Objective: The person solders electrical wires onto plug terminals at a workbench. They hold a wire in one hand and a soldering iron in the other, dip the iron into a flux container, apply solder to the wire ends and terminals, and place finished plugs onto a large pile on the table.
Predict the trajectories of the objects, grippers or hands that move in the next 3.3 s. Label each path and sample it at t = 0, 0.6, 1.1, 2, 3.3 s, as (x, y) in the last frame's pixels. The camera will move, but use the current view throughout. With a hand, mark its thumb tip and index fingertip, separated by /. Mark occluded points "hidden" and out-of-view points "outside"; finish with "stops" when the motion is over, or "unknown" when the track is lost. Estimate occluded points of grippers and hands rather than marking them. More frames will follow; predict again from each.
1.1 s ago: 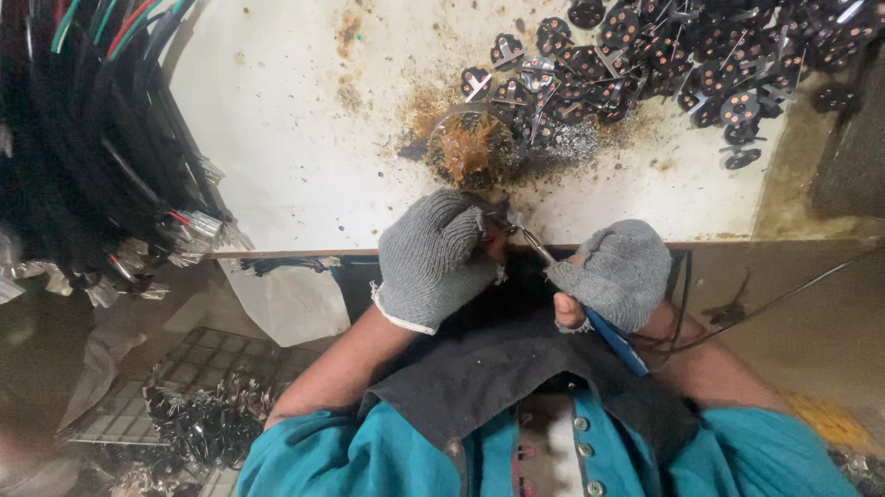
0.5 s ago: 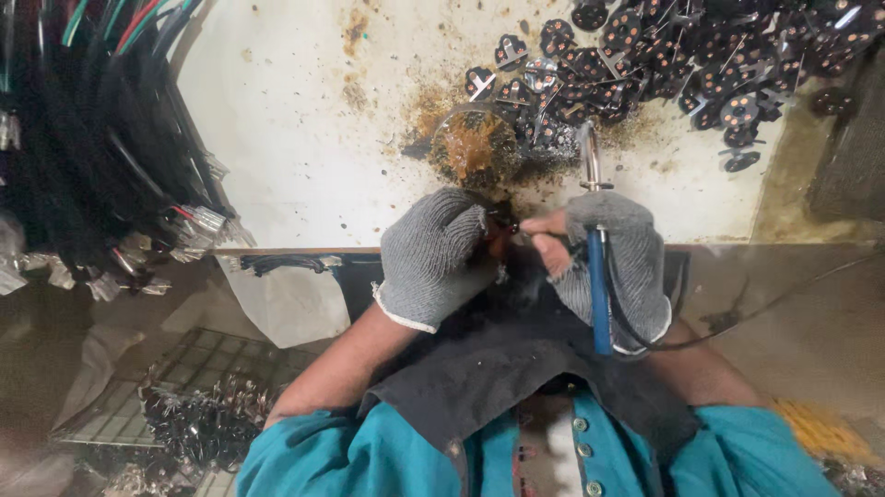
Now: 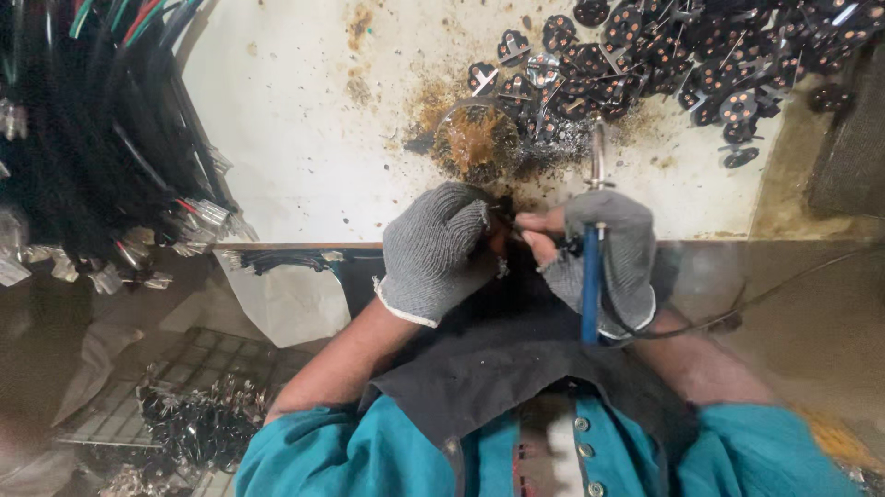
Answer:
blue-handled soldering iron: (593, 232) (592, 232) (578, 235) (586, 226) (823, 207)
small black plug with wire: (503, 217) (505, 215) (502, 207) (501, 209) (759, 173)
left hand: (494, 238)/(489, 219) (493, 236)/(490, 213) (495, 235)/(487, 214) (491, 232)/(487, 210) (489, 276)/(484, 264)
right hand: (535, 228)/(548, 215) (525, 235)/(522, 223) (526, 227)/(521, 212) (519, 235)/(518, 223) (707, 186)/(751, 177)

